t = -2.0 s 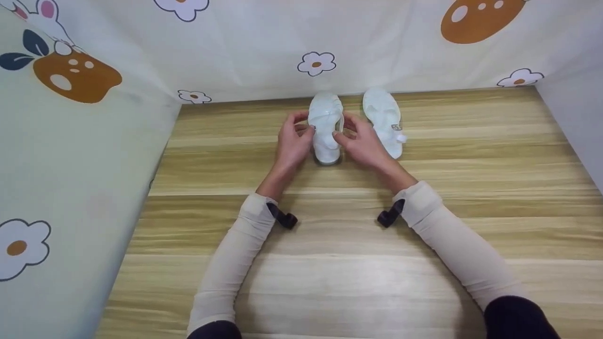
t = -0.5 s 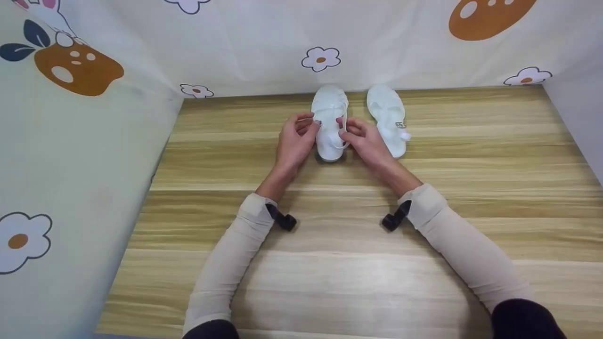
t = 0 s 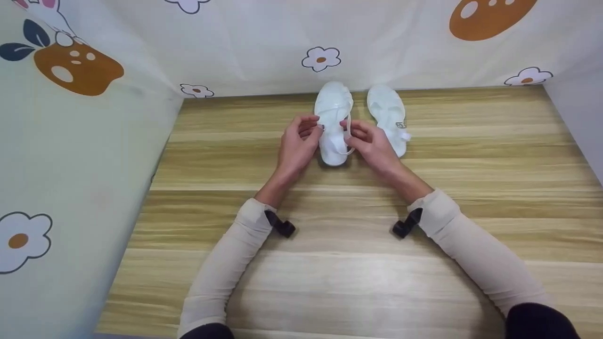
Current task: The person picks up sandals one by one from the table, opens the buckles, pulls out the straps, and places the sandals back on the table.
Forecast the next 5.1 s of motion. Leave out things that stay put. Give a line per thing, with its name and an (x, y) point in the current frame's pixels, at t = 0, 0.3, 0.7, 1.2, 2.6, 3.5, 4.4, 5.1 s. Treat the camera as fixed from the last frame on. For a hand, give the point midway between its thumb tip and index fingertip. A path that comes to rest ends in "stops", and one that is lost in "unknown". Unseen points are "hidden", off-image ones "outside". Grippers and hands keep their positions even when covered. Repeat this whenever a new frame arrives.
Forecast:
white buckled sandal: (334, 123) (338, 126) (347, 134) (351, 145) (356, 154) stops
left hand: (316, 125) (321, 129) (331, 139) (337, 150) (343, 158) (337, 164) (335, 162) (333, 168)
right hand: (340, 134) (344, 140) (354, 150) (359, 162) (367, 157) (349, 155) (343, 166) (342, 167)

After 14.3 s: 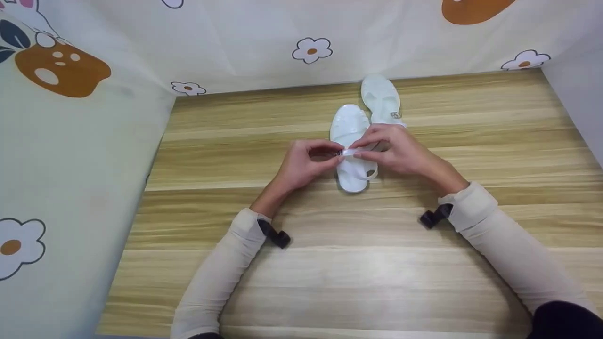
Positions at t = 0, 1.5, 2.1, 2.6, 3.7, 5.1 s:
white buckled sandal: (351, 148) (351, 148) (350, 148) (350, 148) (351, 148) (340, 126)
left hand: (339, 156) (337, 154) (323, 148) (327, 156) (333, 156) (323, 135)
right hand: (351, 156) (347, 152) (357, 142) (361, 142) (357, 152) (345, 132)

